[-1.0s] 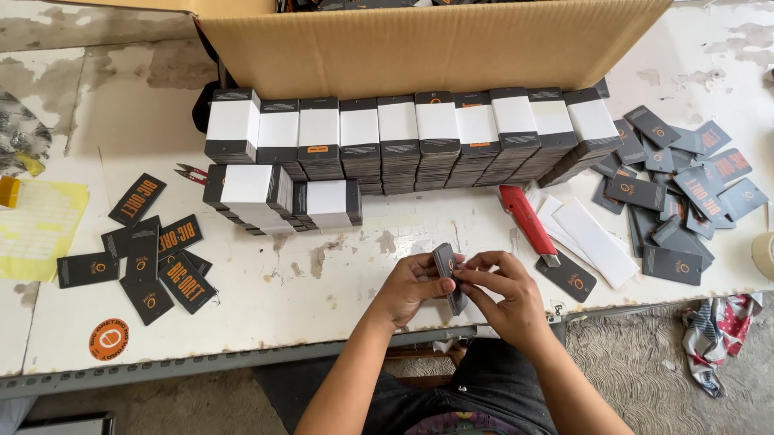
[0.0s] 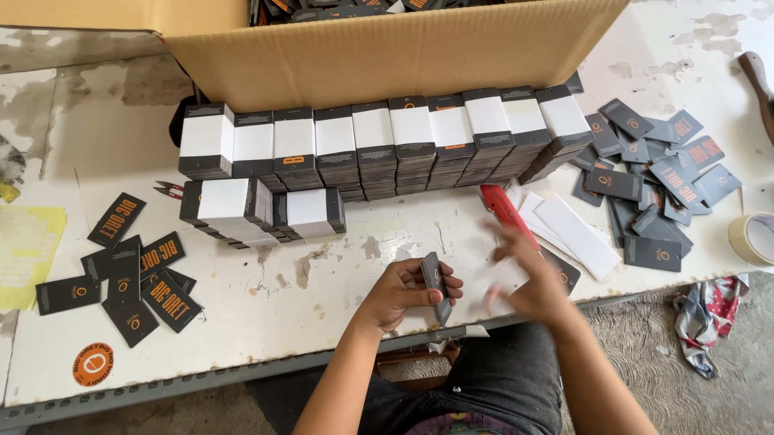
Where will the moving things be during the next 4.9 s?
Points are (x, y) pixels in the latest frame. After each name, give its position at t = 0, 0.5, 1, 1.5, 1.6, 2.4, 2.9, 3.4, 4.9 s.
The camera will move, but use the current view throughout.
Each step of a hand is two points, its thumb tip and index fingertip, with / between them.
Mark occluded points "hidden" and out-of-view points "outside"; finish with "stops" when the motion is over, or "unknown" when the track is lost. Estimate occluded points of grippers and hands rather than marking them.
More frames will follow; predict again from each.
black card with orange round logo: (613, 184) (611, 188) (462, 265) hidden hidden hidden hidden hidden hidden
black card with orange lettering: (590, 185) (590, 185) (590, 185) (590, 185) (590, 185) (590, 185) (590, 185) (586, 187) (440, 280)
right hand: (475, 293)/(489, 262) (619, 212)/(626, 182) (475, 299)/(473, 282) (447, 306)/(448, 287) (438, 330)/(444, 288) (438, 327)/(450, 302) (577, 195)/(594, 176) (579, 200)/(594, 187) (449, 289)/(451, 273)

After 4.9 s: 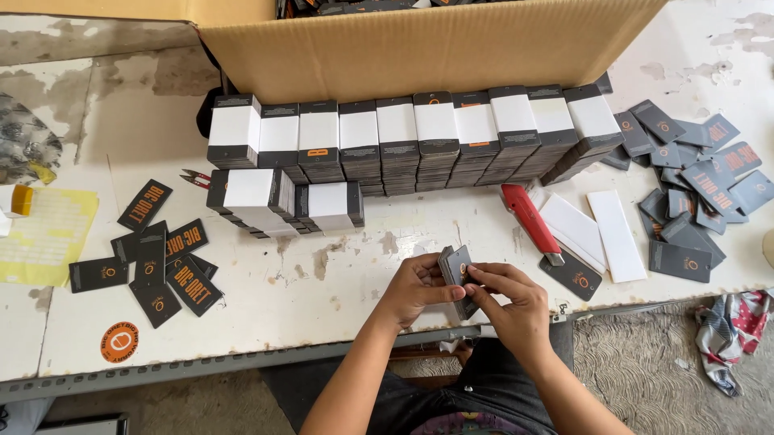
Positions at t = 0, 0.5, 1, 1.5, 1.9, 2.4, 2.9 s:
left hand: (466, 295)/(463, 265) (469, 296)/(466, 267) (472, 301)/(467, 272) (474, 300)/(470, 273) (476, 297)/(471, 275) (460, 289)/(472, 286) (471, 290)/(473, 287)
right hand: (467, 286)/(470, 271) (463, 285)/(459, 275) (462, 290)/(455, 276) (467, 280)/(462, 279) (467, 271)/(460, 265) (458, 272)/(461, 252) (469, 279)/(470, 256)

